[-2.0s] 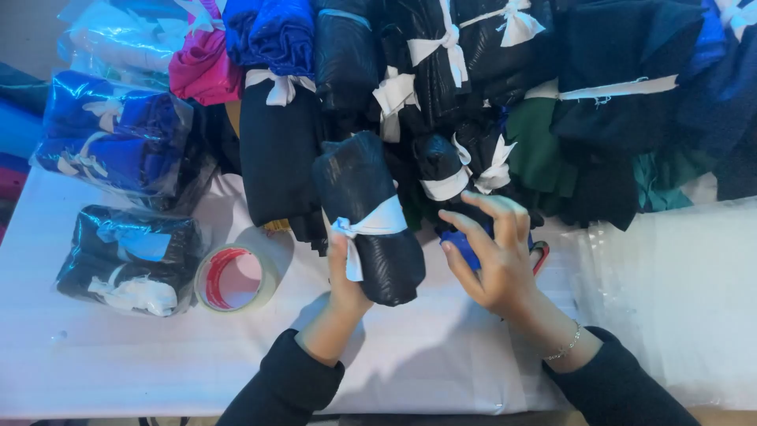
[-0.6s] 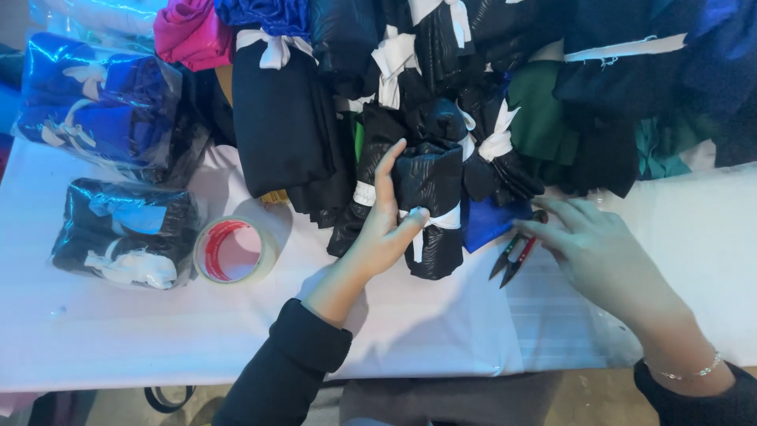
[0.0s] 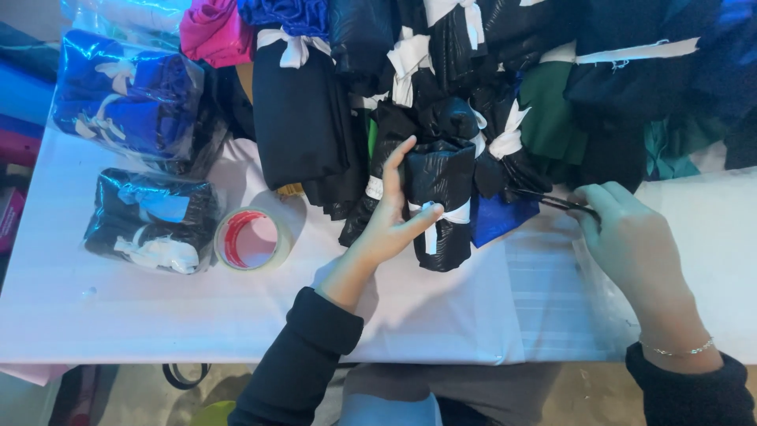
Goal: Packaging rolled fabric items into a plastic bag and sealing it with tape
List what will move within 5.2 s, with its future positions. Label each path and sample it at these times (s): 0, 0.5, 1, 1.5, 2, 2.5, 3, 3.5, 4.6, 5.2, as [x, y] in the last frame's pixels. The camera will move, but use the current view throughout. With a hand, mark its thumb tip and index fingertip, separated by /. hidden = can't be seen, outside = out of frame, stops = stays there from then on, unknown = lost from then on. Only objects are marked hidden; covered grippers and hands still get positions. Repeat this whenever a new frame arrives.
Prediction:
thick black fabric roll with white tie: [441, 207] [439, 209] [440, 207] [442, 205] [434, 207] [434, 207] [434, 207] [426, 211] [565, 245] [524, 281]
red and black thread snips: [565, 205] [522, 224] [539, 223] stops
clear plastic bag: hidden hidden hidden [675, 263] [484, 303] [460, 338] [464, 309] [442, 311] [407, 272] [382, 283]
left hand: [441, 204]/[415, 139] [441, 206]/[415, 143] [440, 205]/[415, 142] [441, 205]/[418, 143] [467, 319]/[492, 235] [367, 324]/[343, 288] [393, 322]/[410, 271] [369, 286]/[390, 270] [342, 247]/[380, 223] [470, 228]/[497, 218]
right hand: [582, 210]/[578, 198] [556, 224]/[548, 210] [644, 239]/[691, 211] [647, 241]/[668, 255] [544, 414]/outside [677, 304]/[667, 318] [560, 250]/[575, 227] [415, 221]/[445, 191] [555, 272]/[549, 240] [515, 334]/[509, 256]

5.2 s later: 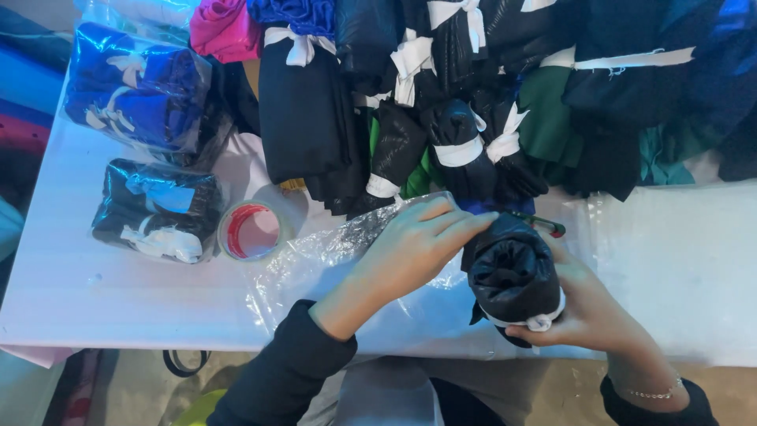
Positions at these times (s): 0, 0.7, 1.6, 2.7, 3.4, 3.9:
thick black fabric roll with white tie: [515, 279] [562, 258] [592, 200] [538, 256] [546, 277] [537, 276]
clear plastic bag: [378, 278] [403, 284] [401, 276] [395, 285] [410, 291] [420, 296]
left hand: [465, 227]/[491, 218] [492, 245]/[490, 263] [475, 242]/[486, 252] [474, 253]/[489, 258] [501, 275]/[509, 283] [527, 279]/[524, 290]
right hand: [505, 330]/[503, 255] [565, 294]/[548, 244] [556, 244]/[557, 187] [537, 275]/[536, 263] [541, 294]/[526, 253] [548, 303]/[509, 255]

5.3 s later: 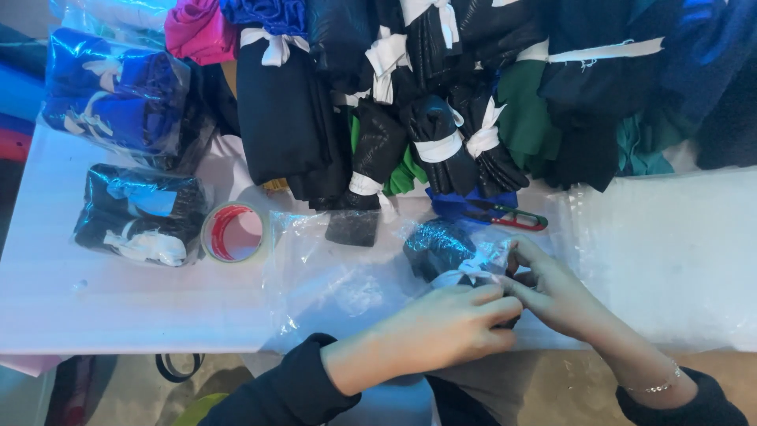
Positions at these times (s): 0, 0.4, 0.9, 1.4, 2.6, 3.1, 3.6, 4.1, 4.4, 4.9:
thick black fabric roll with white tie: [459, 267] [425, 268] [372, 268] [334, 275] [295, 283] stops
slim black fabric roll with white tie: [487, 142] [487, 142] [487, 142] [487, 142] [487, 142] [513, 133] [582, 294] [476, 271] [437, 275] [347, 293]
clear plastic bag: [388, 282] [384, 273] [393, 276] [400, 278] [389, 278] [392, 281] [395, 284] [388, 284] [388, 285] [396, 295]
left hand: [506, 343]/[491, 339] [509, 317]/[503, 322] [527, 327]/[518, 334] [543, 353]/[544, 358] [494, 278]/[504, 289] [493, 296]/[501, 294] [505, 304]/[512, 307] [521, 346]/[509, 356] [531, 350]/[522, 359] [541, 386]/[536, 395]
right hand: [495, 276]/[503, 271] [491, 300]/[474, 270] [518, 294]/[501, 278] [527, 296]/[515, 289] [536, 196]/[542, 206] [506, 129]/[533, 138] [559, 285]/[541, 291] [484, 277]/[481, 284] [448, 279]/[444, 264] [354, 298]/[375, 265]

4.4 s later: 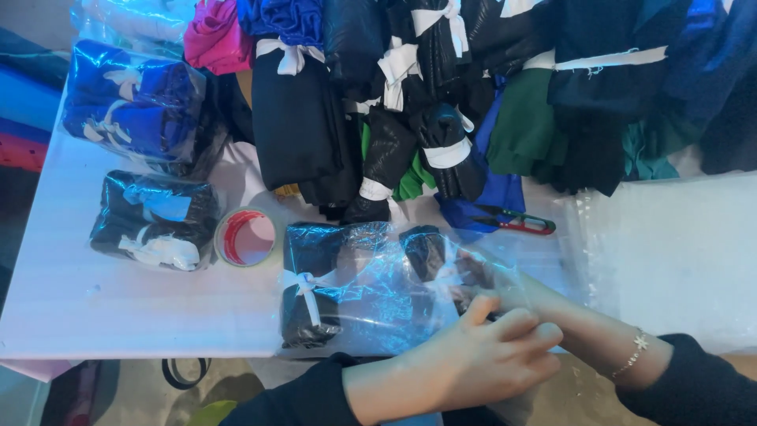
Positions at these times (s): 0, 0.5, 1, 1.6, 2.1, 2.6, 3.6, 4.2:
thick black fabric roll with white tie: [312, 285] [312, 285] [312, 285] [359, 299] [404, 241] [418, 240] [418, 246] [415, 251]
slim black fabric roll with white tie: [447, 278] [360, 295] [360, 308] [384, 267] [408, 206] [424, 207] [422, 215] [423, 220]
clear plastic bag: [400, 288] [407, 298] [414, 292] [460, 207] [430, 126] [455, 131] [440, 124] [438, 128]
left hand: [544, 351]/[535, 360] [554, 387]/[550, 396] [425, 236]/[431, 205] [342, 186]/[344, 192] [338, 150]/[336, 150] [393, 182]/[391, 187] [372, 177]/[389, 188] [364, 187]/[382, 173]
right hand: [457, 283]/[452, 269] [365, 301]/[385, 269] [456, 314]/[443, 286] [653, 137]/[599, 150] [460, 181]/[452, 178] [469, 186]/[481, 183] [479, 178]/[493, 185] [485, 182]/[498, 190]

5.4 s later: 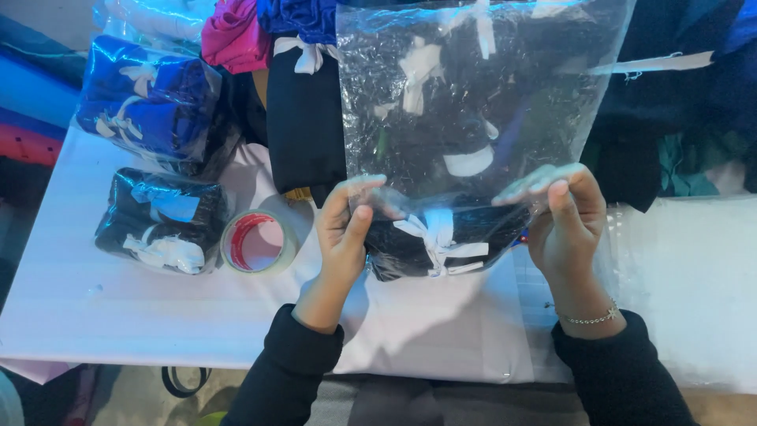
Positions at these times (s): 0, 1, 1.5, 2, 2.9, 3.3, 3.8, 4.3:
thick black fabric roll with white tie: [431, 266] [433, 267] [422, 316] [434, 305] [453, 288] [441, 345] [440, 330] hidden
slim black fabric roll with white tie: [440, 233] [444, 233] [435, 280] [402, 320] [460, 270] [449, 311] [447, 299] [438, 262]
clear plastic bag: [461, 136] [464, 159] [445, 186] [413, 265] [496, 243] [463, 252] [464, 248] [468, 301]
left hand: [365, 205]/[382, 182] [369, 217]/[377, 172] [387, 253]/[375, 179] outside/[536, 294] [379, 241]/[349, 268] [367, 216]/[372, 195] [369, 190]/[371, 169] [368, 312]/[361, 301]
right hand: [568, 184]/[544, 195] [578, 191]/[555, 186] [603, 179]/[678, 151] [537, 340]/[525, 277] [651, 207]/[664, 214] [609, 203]/[604, 194] [620, 190]/[619, 169] [736, 306]/[666, 248]

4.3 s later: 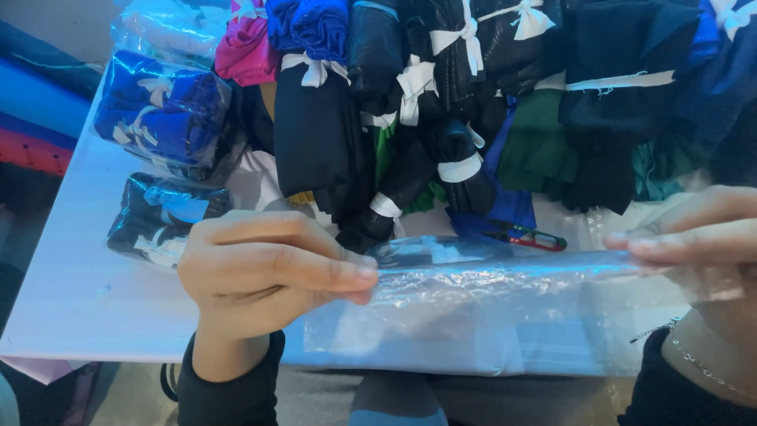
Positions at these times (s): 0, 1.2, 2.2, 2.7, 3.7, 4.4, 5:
slim black fabric roll with white tie: [435, 251] [447, 272] [449, 271] [449, 261] [450, 262] [450, 262] [448, 255]
clear plastic bag: [461, 284] [467, 254] [461, 237] [456, 216] [458, 234] [456, 238] [452, 233]
left hand: [377, 289]/[373, 275] [378, 240]/[408, 215] [352, 188]/[402, 199] [393, 209]/[409, 164] [369, 192]/[392, 187] [369, 235]/[409, 209] [372, 183]/[381, 191]
right hand: [689, 287]/[631, 240] [596, 271]/[546, 198] [623, 200]/[589, 186] [573, 177]/[567, 159] [598, 194]/[584, 182] [600, 205]/[573, 189] [579, 171]/[579, 179]

